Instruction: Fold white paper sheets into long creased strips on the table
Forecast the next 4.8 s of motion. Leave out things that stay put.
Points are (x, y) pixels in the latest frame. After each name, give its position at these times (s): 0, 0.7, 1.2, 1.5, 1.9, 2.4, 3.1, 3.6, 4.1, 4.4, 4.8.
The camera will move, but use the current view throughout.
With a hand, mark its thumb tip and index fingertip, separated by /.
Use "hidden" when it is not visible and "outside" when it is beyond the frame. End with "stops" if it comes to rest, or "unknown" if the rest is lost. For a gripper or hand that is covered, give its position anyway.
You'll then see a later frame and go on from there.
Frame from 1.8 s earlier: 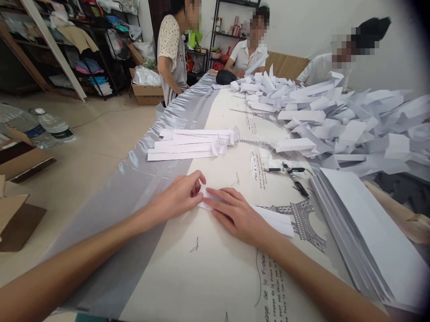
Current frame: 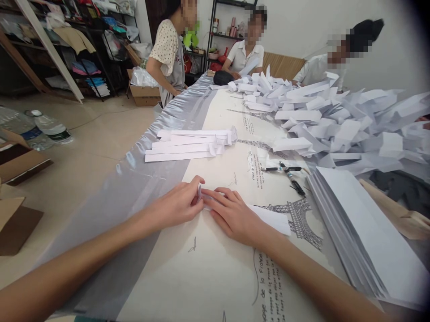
folded white paper strip: (235, 211) (235, 211) (234, 210) (227, 204) (234, 196) (250, 222) (222, 187) (222, 186) stops
folded white paper strip: (257, 216) (256, 216) (257, 216) (258, 210) (273, 199) (280, 212) stops
left hand: (201, 200)/(205, 188) (199, 197)/(203, 188) (196, 192)/(200, 184) (196, 187)/(199, 176) (199, 176)/(198, 154) (210, 242)/(228, 254) (212, 216)/(209, 222) (215, 219)/(207, 226) (213, 215)/(207, 223) (212, 216)/(206, 222) (209, 211)/(201, 223)
right hand: (213, 211)/(199, 200) (213, 211)/(198, 199) (215, 210)/(203, 200) (230, 200)/(228, 190) (252, 182)/(244, 173) (259, 188)/(248, 192) (228, 234)/(228, 232) (229, 224)/(227, 231) (228, 217)/(238, 229) (230, 216)/(239, 228) (231, 215)/(240, 226)

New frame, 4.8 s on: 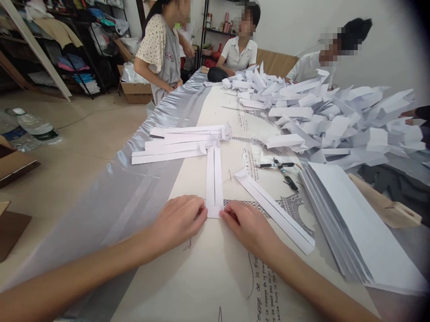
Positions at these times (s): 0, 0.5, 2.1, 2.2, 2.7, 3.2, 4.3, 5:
folded white paper strip: (214, 182) (208, 177) (207, 178) (209, 179) (208, 176) (215, 184) (225, 165) (221, 171)
folded white paper strip: (273, 207) (273, 207) (273, 207) (273, 207) (274, 209) (283, 221) (279, 222) (279, 222)
left hand: (204, 209)/(195, 221) (205, 224)/(218, 214) (214, 234)/(210, 227) (214, 228)/(208, 228) (213, 215)/(212, 220) (211, 220)/(210, 227) (221, 206)/(216, 218) (220, 202)/(216, 224)
right hand: (226, 212)/(235, 222) (228, 208)/(233, 220) (227, 220)/(223, 229) (235, 207)/(229, 208) (231, 182)/(238, 184) (236, 196)/(232, 195) (228, 200)/(231, 185) (222, 205)/(229, 221)

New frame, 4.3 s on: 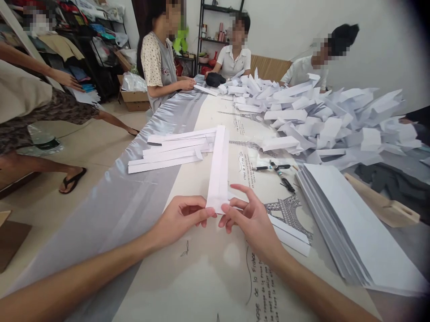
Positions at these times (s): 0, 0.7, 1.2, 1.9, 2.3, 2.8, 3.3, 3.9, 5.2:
folded white paper strip: (219, 170) (216, 176) (207, 160) (192, 153) (201, 166) (204, 176) (213, 176) (215, 190) (211, 190)
folded white paper strip: (275, 227) (275, 227) (275, 227) (268, 213) (247, 190) (229, 194) (230, 191) stops
left hand: (216, 211)/(212, 222) (215, 206)/(212, 228) (218, 215)/(214, 226) (209, 212)/(198, 222) (204, 215)/(185, 223) (206, 220)/(187, 222) (208, 224)/(187, 224) (209, 222)/(214, 219) (219, 230)/(222, 225)
right hand: (223, 204)/(227, 189) (218, 210)/(225, 225) (216, 216)/(225, 232) (217, 203)/(217, 207) (226, 217)/(219, 208) (224, 237)/(222, 243) (233, 230)/(226, 232) (231, 225)/(229, 229) (223, 229)/(219, 238)

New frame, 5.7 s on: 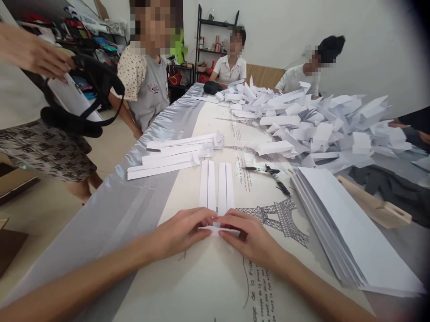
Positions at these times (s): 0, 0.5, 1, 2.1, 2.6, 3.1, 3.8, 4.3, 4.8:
folded white paper strip: (208, 194) (209, 193) (207, 192) (207, 194) (208, 197) (207, 195) (207, 191) (208, 188) (210, 208)
left hand: (210, 232)/(216, 226) (206, 238)/(215, 232) (217, 252)/(217, 231) (212, 232)/(219, 226) (206, 239)/(208, 238) (210, 225)/(203, 225) (207, 228)/(205, 226) (203, 220)/(210, 220) (198, 215)/(201, 212)
right hand: (222, 232)/(213, 229) (228, 236)/(219, 236) (232, 238)/(217, 234) (234, 236)/(219, 231) (233, 238)/(228, 241) (235, 234)/(224, 225) (220, 240)/(209, 235) (227, 226)/(217, 214) (216, 207)/(209, 215)

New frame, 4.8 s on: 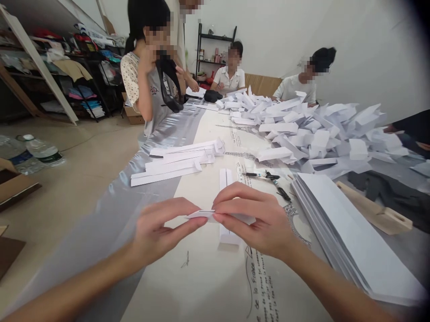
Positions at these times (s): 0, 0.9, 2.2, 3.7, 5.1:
folded white paper strip: (214, 215) (221, 238) (202, 171) (222, 219) (228, 213)
left hand: (202, 221)/(205, 218) (192, 231)/(196, 234) (172, 171)/(171, 164) (182, 200)/(194, 187) (192, 202)/(197, 184)
right hand: (220, 213)/(213, 221) (218, 247)/(207, 234) (256, 190)/(250, 174) (238, 212)/(228, 209) (244, 205)/(229, 193)

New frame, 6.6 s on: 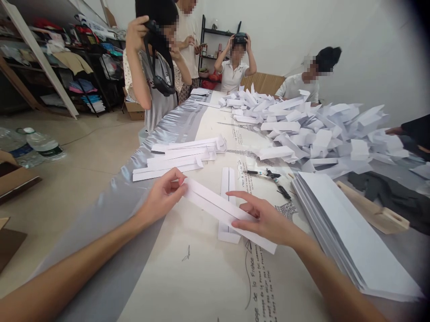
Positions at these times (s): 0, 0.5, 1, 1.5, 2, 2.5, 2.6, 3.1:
folded white paper strip: (227, 213) (229, 215) (220, 207) (221, 199) (218, 198) (216, 194) stops
left hand: (188, 186)/(179, 188) (197, 194)/(191, 196) (188, 182)/(188, 180) (183, 175)/(186, 174) (185, 173)/(181, 186) (181, 171)/(172, 185) (180, 170)/(171, 184) (187, 179)/(185, 184)
right hand: (233, 224)/(226, 202) (235, 210)/(239, 219) (241, 220)/(239, 222) (239, 213)/(240, 223) (239, 213)/(243, 228) (240, 207)/(252, 224) (239, 207)/(251, 225) (239, 208)/(242, 216)

